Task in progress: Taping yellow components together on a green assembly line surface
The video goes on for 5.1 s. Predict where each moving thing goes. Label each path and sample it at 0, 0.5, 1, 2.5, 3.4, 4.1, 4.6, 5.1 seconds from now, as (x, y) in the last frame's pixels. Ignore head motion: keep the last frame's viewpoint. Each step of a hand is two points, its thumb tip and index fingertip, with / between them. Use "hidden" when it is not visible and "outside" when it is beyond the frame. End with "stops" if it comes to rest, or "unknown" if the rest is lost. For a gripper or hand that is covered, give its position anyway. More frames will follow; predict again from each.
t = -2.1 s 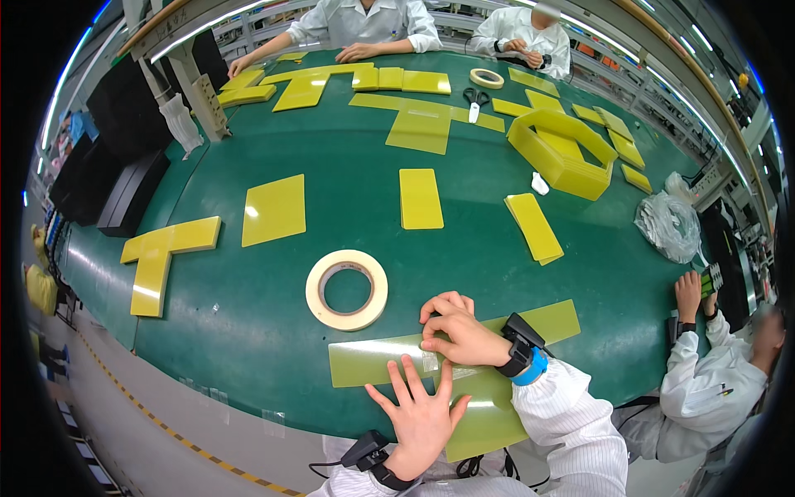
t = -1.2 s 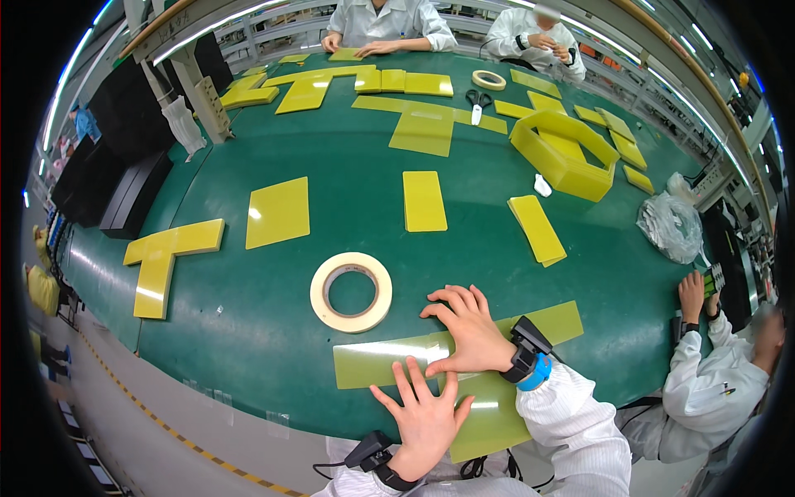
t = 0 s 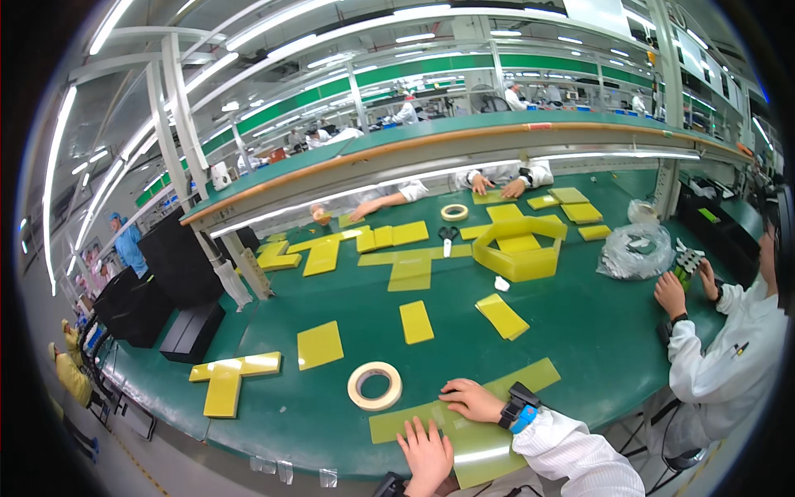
left hand: (446, 439)/(430, 421) (443, 446)/(428, 428) (448, 457)/(437, 440) (465, 453)/(456, 432) (465, 453)/(454, 434) (458, 454)/(449, 436) (449, 468)/(427, 439) (455, 454)/(445, 430)
right hand: (447, 407)/(440, 397) (453, 403)/(447, 397) (488, 387)/(485, 382) (437, 418)/(437, 415) (438, 415)/(433, 409) (424, 412)/(426, 403) (405, 449)/(405, 443) (425, 419)/(424, 413)

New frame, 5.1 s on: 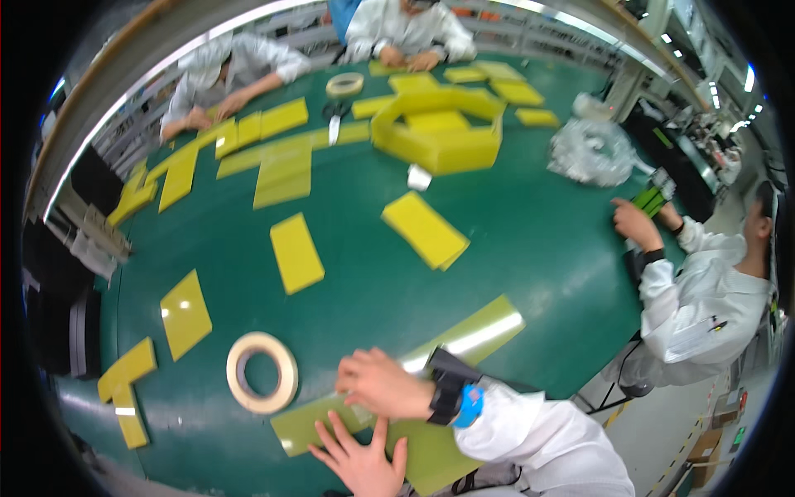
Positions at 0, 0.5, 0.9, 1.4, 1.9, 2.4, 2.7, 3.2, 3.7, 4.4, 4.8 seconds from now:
left hand: (402, 440)/(381, 411) (394, 434)/(373, 406) (389, 421)/(369, 400) (387, 423)/(365, 400) (405, 428)/(383, 397) (415, 423)/(394, 403) (415, 419)/(393, 401) (402, 424)/(379, 405) (396, 416)/(373, 398) (396, 418)/(372, 396) (402, 415)/(382, 396)
right hand: (350, 398)/(346, 391) (341, 395)/(338, 386) (336, 390)/(334, 385) (336, 392)/(333, 385) (355, 380)/(354, 378) (363, 396)/(362, 394) (365, 384)/(362, 385) (355, 394)/(353, 388) (341, 387)/(342, 377) (347, 397)/(345, 388) (359, 384)/(359, 382)

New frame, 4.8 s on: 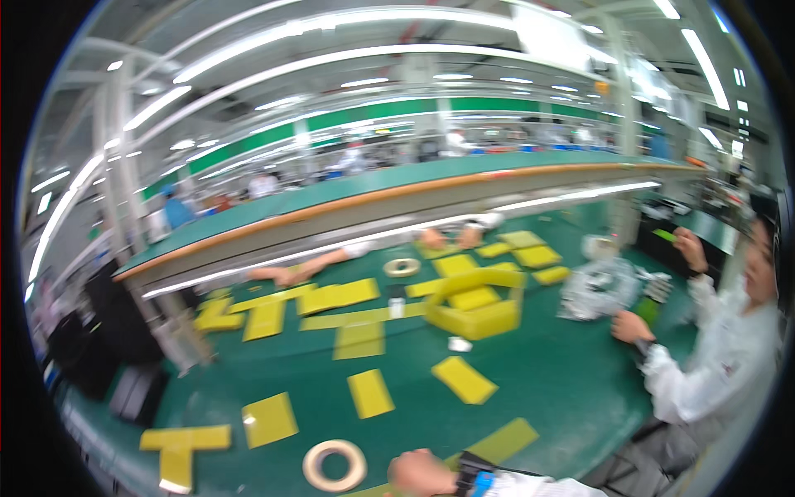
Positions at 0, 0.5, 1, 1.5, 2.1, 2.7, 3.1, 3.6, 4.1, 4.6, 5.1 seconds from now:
left hand: outside/(423, 495) outside/(430, 486) (453, 496)/(433, 484) (456, 496)/(434, 481) outside/(427, 490) outside/(407, 496) outside outside outside outside/(410, 495) outside/(415, 496)
right hand: (404, 486)/(404, 485) (416, 486)/(406, 477) (414, 477)/(413, 476) (419, 474)/(408, 468) (422, 490)/(416, 480) (385, 493)/(384, 488) (376, 494)/(376, 485) (377, 494)/(374, 486) outside/(391, 496) (401, 493)/(408, 491) (405, 495)/(408, 494)

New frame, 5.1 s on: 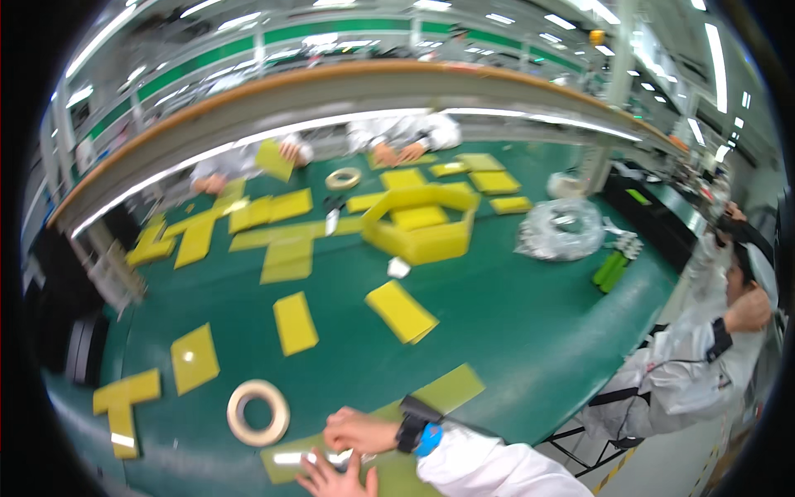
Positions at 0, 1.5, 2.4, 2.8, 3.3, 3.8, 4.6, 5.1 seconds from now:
clear filament tape strip: (340, 457) (348, 452) (359, 409) (355, 410) stops
left hand: (373, 470)/(350, 448) (379, 469)/(362, 447) (388, 478)/(371, 452) stops
right hand: (338, 446)/(341, 445) (343, 438)/(348, 439) (381, 445)/(359, 424) stops

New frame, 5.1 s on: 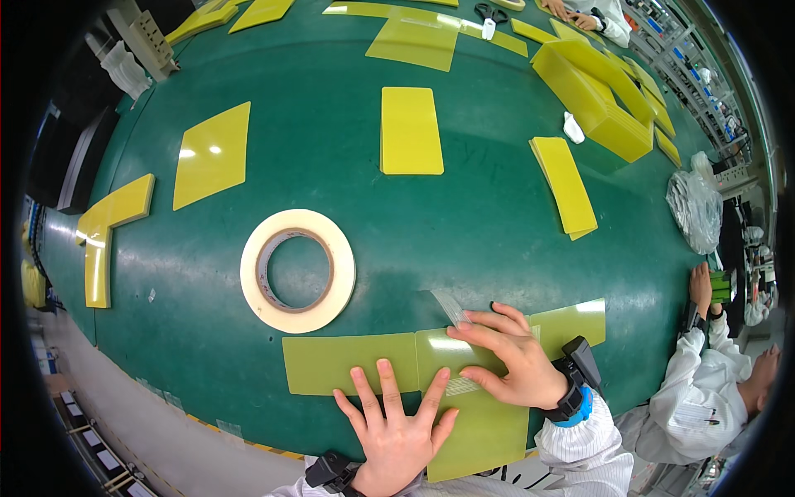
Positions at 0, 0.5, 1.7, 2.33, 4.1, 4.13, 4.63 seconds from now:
clear filament tape strip: (448, 308) (449, 308) (449, 307) (452, 301) (468, 316) (471, 318) (422, 370)
right hand: (466, 372)/(455, 329) (467, 372)/(455, 329) (468, 370)/(455, 329) (467, 368)/(458, 320) (473, 360)/(470, 331) (472, 360)/(471, 334) (422, 354)/(424, 351)

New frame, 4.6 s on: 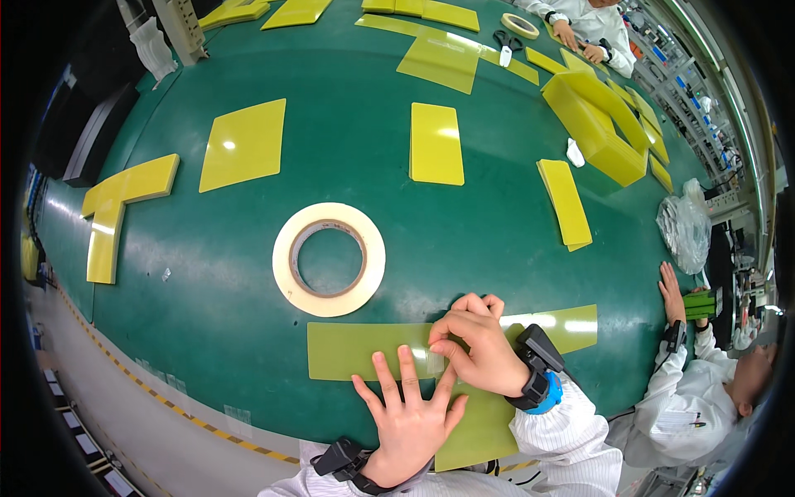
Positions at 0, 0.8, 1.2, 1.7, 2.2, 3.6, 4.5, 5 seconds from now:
left hand: (459, 395)/(448, 366) (458, 396)/(446, 370) (456, 398)/(445, 372) (454, 395)/(438, 364) (439, 382)/(422, 356) (425, 341)/(413, 310) (438, 349)/(422, 314) (437, 357)/(423, 326)
right hand: (434, 346)/(437, 343) (435, 343)/(438, 342) (432, 346)/(437, 343) (425, 347)/(429, 343) (416, 354)/(417, 332) (405, 321)/(404, 280) (401, 302)/(413, 288) (627, 290)/(633, 267)

